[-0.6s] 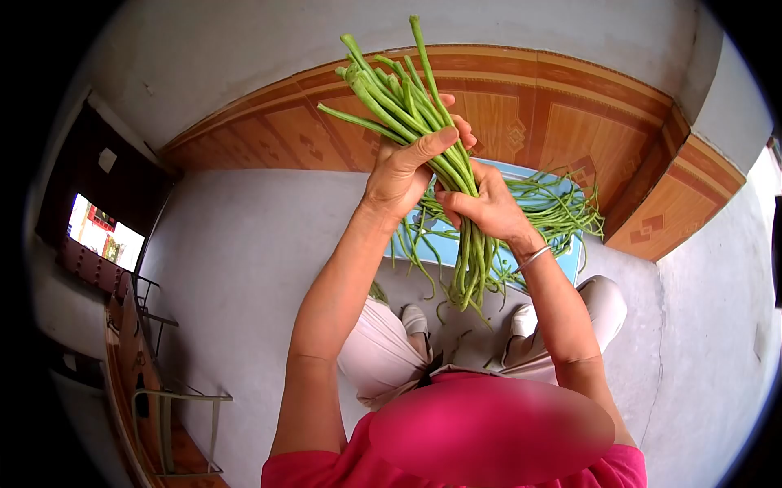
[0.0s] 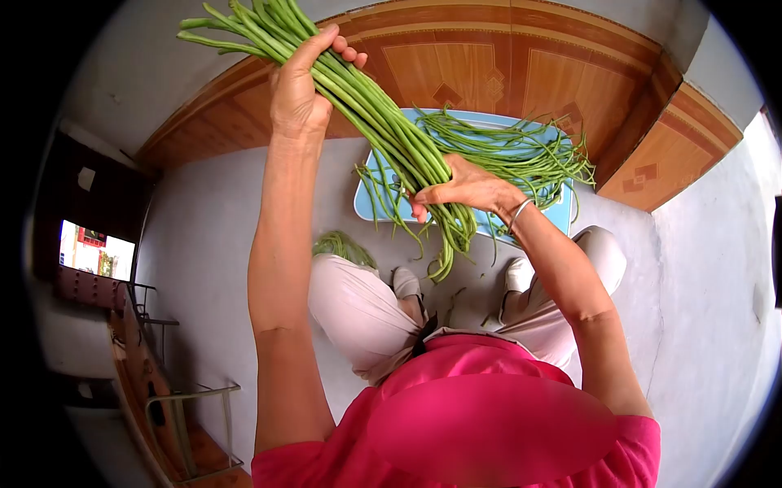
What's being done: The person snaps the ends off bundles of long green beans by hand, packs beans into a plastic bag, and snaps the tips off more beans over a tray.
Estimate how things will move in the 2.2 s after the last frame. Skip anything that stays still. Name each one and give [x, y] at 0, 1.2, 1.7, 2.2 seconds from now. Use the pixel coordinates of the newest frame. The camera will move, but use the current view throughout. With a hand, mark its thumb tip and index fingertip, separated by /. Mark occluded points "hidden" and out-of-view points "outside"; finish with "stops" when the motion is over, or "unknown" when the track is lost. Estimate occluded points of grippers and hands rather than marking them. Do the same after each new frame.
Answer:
bundle of long green beans: [373, 116] [344, 97] [345, 88] [347, 97]
left hand: [332, 31]/[328, 35] [226, 37]/[219, 47] [230, 30]/[225, 41] [242, 39]/[237, 51]
right hand: [421, 200]/[415, 197] [444, 180]/[468, 142] [456, 138]/[450, 114] [451, 123]/[456, 124]

